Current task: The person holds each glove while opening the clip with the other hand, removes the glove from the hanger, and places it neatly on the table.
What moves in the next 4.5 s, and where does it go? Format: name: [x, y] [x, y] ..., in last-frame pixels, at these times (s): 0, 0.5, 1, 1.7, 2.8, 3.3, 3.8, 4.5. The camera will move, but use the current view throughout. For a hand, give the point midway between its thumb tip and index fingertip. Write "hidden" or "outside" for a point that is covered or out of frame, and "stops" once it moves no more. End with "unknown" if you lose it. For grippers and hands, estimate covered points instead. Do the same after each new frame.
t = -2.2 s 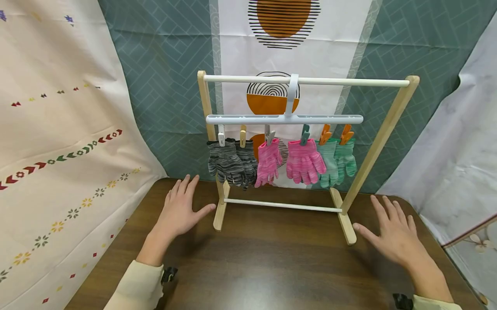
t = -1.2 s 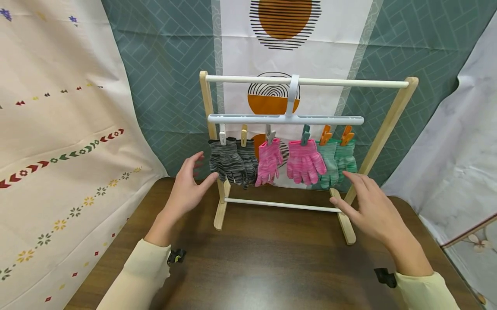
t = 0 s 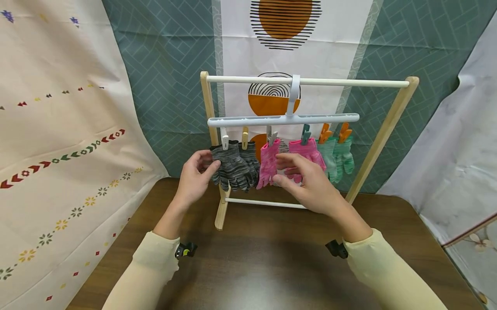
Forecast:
gray striped glove: [229, 165] [232, 171] [232, 177] [232, 182] [231, 183] [231, 184] [229, 187] [206, 186]
left hand: [213, 157] [221, 164] [222, 166] [223, 169] [222, 172] [221, 174] [220, 178] [197, 175]
right hand: [273, 168] [246, 158] [232, 150] [224, 144] stops

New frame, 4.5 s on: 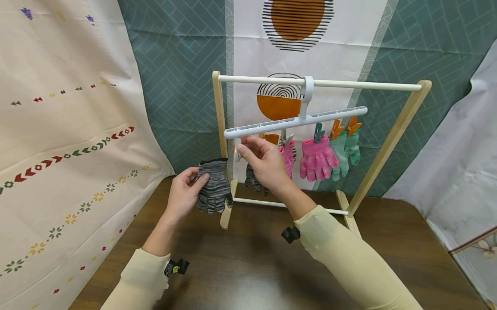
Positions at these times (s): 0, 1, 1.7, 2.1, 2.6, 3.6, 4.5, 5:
gray striped glove: [214, 185] [185, 186] [179, 195] [177, 200] [177, 200] [179, 201] [176, 205] [176, 205]
left hand: [206, 174] [180, 171] [174, 179] [172, 185] [171, 188] [170, 187] [174, 174] [185, 166]
right hand: [235, 144] [237, 146] [238, 146] [238, 148] [238, 148] [239, 149] [247, 151] [256, 154]

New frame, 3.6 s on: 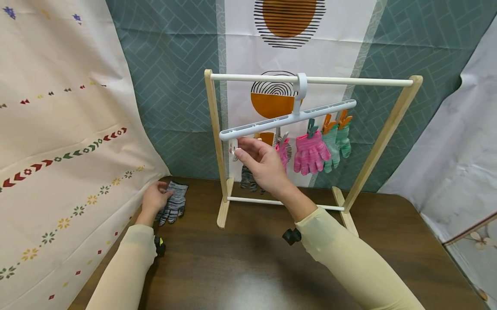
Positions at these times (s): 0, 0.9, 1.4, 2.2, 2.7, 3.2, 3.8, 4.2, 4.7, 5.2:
gray striped glove: [248, 177] [248, 177] [248, 177] [248, 177] [248, 177] [248, 177] [249, 162] [249, 165] [245, 168] [243, 172]
left hand: [166, 188] [169, 174] [180, 166] [204, 165] [219, 163] [232, 154] [238, 151] [244, 155] [241, 158] [238, 160]
right hand: [233, 147] [241, 150] [250, 153] [267, 160] [275, 163] [282, 165] [282, 164] [278, 161] [270, 156] [259, 147]

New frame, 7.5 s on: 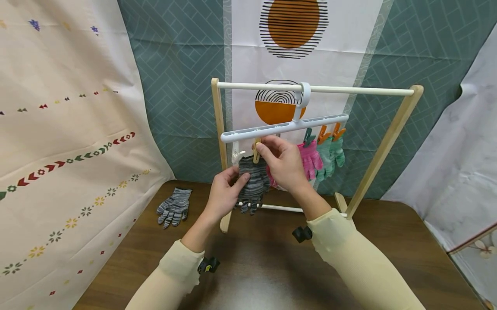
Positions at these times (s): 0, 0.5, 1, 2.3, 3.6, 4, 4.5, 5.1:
gray striped glove: [253, 184] [252, 185] [248, 187] [218, 185] [206, 196] [208, 200] [208, 204] [208, 208]
left hand: [248, 174] [247, 177] [243, 179] [210, 180] [203, 185] [206, 189] [206, 192] [205, 195]

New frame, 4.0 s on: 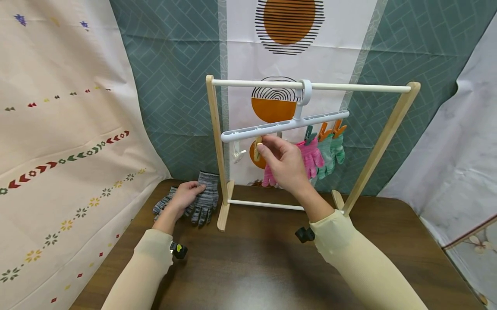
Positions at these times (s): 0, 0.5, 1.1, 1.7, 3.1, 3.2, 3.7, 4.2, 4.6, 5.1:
gray striped glove: [205, 199] [205, 202] [206, 207] [205, 208] [204, 212] stops
left hand: [203, 187] [203, 191] [202, 193] [201, 195] [199, 195] [199, 195] [198, 193] [198, 188] [199, 182] [208, 176]
right hand: [255, 143] [255, 143] [255, 144] [256, 144] [264, 149] [265, 151] [278, 155] [286, 157] [292, 161] [301, 164]

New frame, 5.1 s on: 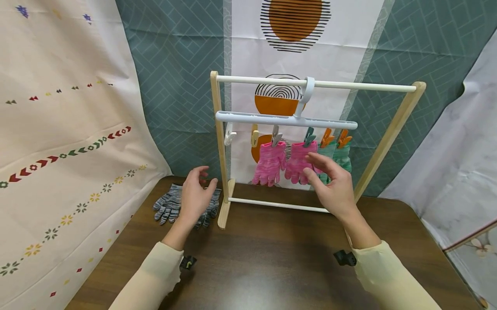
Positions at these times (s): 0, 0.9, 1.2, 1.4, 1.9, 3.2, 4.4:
pink glove: [269, 164] [269, 164] [269, 164] [269, 164] [276, 165] [282, 174] [279, 177]
left hand: [210, 174] [244, 166] [255, 163] [261, 161] [267, 159] [270, 164] [271, 166]
right hand: [304, 163] [307, 163] [306, 160] [304, 158] [298, 153] [280, 136] [277, 136]

